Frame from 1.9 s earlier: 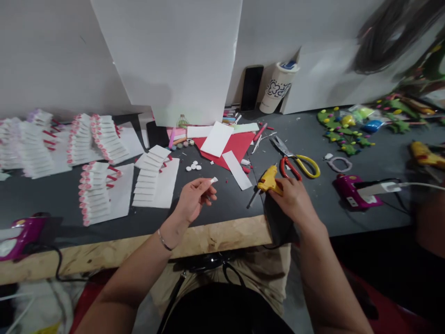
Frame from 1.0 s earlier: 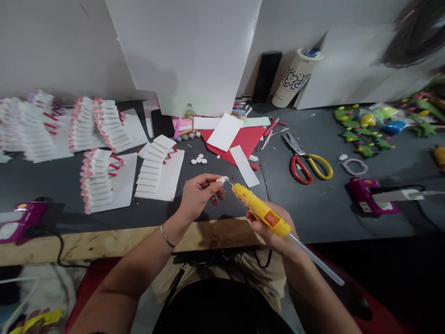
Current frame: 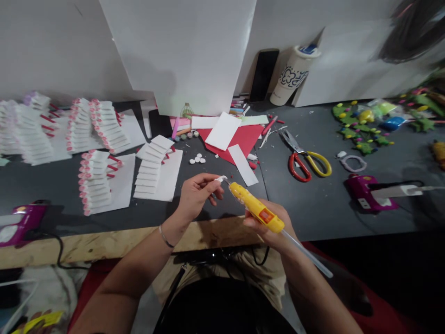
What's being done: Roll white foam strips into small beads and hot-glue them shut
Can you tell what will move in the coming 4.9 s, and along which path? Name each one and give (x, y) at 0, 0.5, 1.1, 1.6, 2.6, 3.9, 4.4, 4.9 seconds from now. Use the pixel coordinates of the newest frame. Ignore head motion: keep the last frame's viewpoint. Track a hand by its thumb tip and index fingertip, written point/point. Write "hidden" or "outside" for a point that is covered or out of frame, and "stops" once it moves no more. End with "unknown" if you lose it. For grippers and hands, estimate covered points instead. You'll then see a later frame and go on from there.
yellow hot glue gun: (255, 206) (260, 202) (270, 177) stops
small white foam bead: (222, 179) (222, 179) (223, 180) (229, 189) (231, 195) (222, 183) (214, 176) (202, 169)
left hand: (220, 182)/(220, 180) (220, 181)/(220, 180) (221, 181)/(221, 183) (227, 188)/(226, 194) (233, 196)/(230, 198) (223, 182)/(223, 186) (213, 175)/(215, 179) (201, 166)/(205, 177)
right hand: (241, 219)/(249, 222) (244, 213)/(251, 216) (271, 186)/(276, 176) (233, 188)/(229, 188) (234, 194)/(231, 196) (228, 188)/(222, 186) (221, 182)/(215, 179) (132, 129)/(93, 87)

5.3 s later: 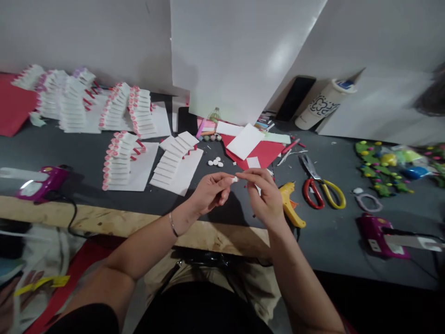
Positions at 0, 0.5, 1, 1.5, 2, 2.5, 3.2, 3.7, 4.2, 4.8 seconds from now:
small white foam bead: (235, 178) (236, 179) (234, 178) (231, 175) (219, 188) (219, 188) (222, 187) (226, 176) (233, 182) (228, 188)
left hand: (234, 179)/(235, 183) (236, 179)/(233, 185) (235, 176)/(232, 184) (234, 175)/(230, 183) (219, 190)/(221, 189) (215, 191)/(216, 193) (216, 187)/(219, 191) (225, 180)/(221, 176) (227, 188)/(231, 185) (227, 189)/(230, 185)
right hand: (251, 184)/(236, 176) (255, 185)/(236, 176) (252, 187)/(234, 178) (249, 187)/(233, 176) (266, 181)/(260, 171) (268, 181)/(257, 173) (265, 181)/(253, 176) (241, 184)/(237, 182) (230, 187)/(232, 186) (225, 191)/(227, 191)

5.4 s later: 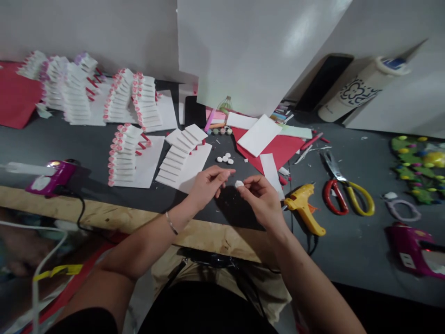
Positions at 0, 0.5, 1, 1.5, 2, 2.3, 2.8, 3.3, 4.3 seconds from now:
yellow hot glue gun: (301, 199) (301, 199) (301, 199) (301, 199) (308, 197) (306, 197) (327, 195) (322, 198) (322, 198)
white foam strip: (271, 175) (271, 175) (271, 175) (271, 175) (271, 175) (276, 180) (260, 162) (250, 180) (252, 179)
small white foam bead: (239, 185) (238, 181) (234, 161) (231, 159) stops
left hand: (230, 173)/(234, 173) (214, 157)/(215, 167) (213, 163)/(221, 154) (217, 155)/(213, 161) (256, 159)/(255, 161) (272, 164)/(277, 166) (240, 164)/(244, 161) (243, 194)/(235, 172) (243, 195)/(241, 180)
right hand: (238, 186)/(244, 185) (238, 183)/(240, 181) (234, 163)/(233, 160) (286, 176)/(287, 189) (316, 198)/(309, 204) (302, 210)/(304, 192) (321, 209)/(314, 203) (248, 198)/(242, 190) (243, 199)/(241, 198)

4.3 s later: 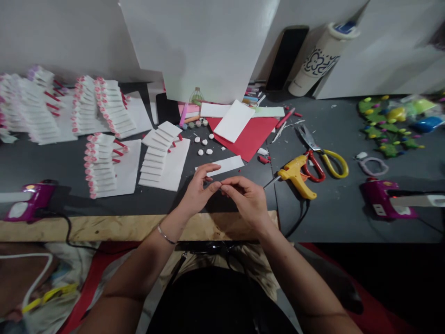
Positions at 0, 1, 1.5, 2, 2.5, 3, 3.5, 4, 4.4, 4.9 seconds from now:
yellow hot glue gun: (294, 172) (294, 172) (294, 172) (294, 172) (295, 170) (286, 159) (289, 154) stops
white foam strip: (224, 166) (221, 167) (215, 149) (193, 147) (214, 171) (215, 175) (229, 182) (226, 188) stops
left hand: (221, 183)/(220, 170) (203, 169)/(207, 164) (197, 157)/(197, 158) (178, 159)/(179, 162) (202, 172)/(198, 181) (206, 179)/(204, 184) (216, 183)/(216, 186) (206, 192)/(207, 193) (206, 187)/(203, 191) (206, 185)/(200, 191)
right hand: (222, 186)/(220, 186) (305, 152)/(303, 158) (216, 204)/(212, 180) (238, 197)/(233, 177) (292, 182)/(298, 172) (296, 173)/(293, 172) (264, 176)/(262, 161) (245, 192)/(239, 192) (249, 185)/(248, 188) (247, 183)/(249, 188)

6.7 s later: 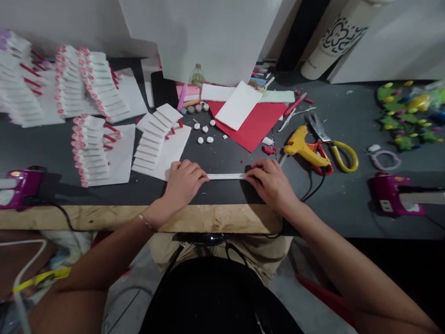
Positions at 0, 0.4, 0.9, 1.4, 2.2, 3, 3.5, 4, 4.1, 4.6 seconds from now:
white foam strip: (227, 176) (228, 177) (228, 177) (227, 175) (230, 166) (234, 141) (235, 142) (233, 126) (234, 126) (242, 126)
left hand: (208, 177)/(205, 180) (209, 178)/(202, 180) (210, 179)/(207, 181) (208, 175)/(206, 178) (210, 173)/(211, 173) (214, 145)/(220, 148) (224, 142)/(225, 145) (213, 133)/(218, 137) (214, 133)/(219, 138) (206, 136)/(209, 145)
right hand: (247, 176)/(245, 178) (245, 177)/(250, 179) (248, 179)/(246, 181) (246, 173)/(247, 176) (251, 163)/(249, 168) (254, 139)/(250, 143) (251, 141)/(249, 145) (216, 137)/(212, 138) (215, 133)/(211, 142) (242, 120)/(232, 127)

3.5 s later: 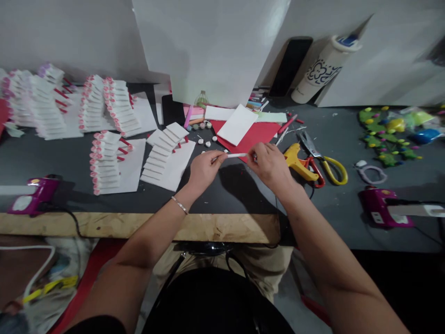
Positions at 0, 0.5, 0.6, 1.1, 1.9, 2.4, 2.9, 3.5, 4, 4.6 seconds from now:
white foam strip: (236, 156) (234, 142) (235, 143) (242, 142) (245, 142) (248, 140) (251, 144) (255, 141) (249, 144) (247, 146)
left hand: (226, 156)/(227, 159) (217, 148)/(221, 151) (217, 148)/(221, 152) (210, 151)/(213, 158) (221, 151)/(217, 154) (225, 154)/(222, 157) (227, 155)/(224, 157) (229, 166)/(233, 160) (226, 165)/(227, 167) (224, 159)/(220, 156)
right hand: (250, 155)/(248, 159) (219, 152)/(216, 153) (218, 148)/(215, 156) (242, 138)/(234, 143) (241, 139)/(233, 145) (241, 139)/(234, 144) (233, 145)/(230, 144) (234, 143)/(233, 143) (230, 146)/(229, 147) (228, 147)/(225, 148)

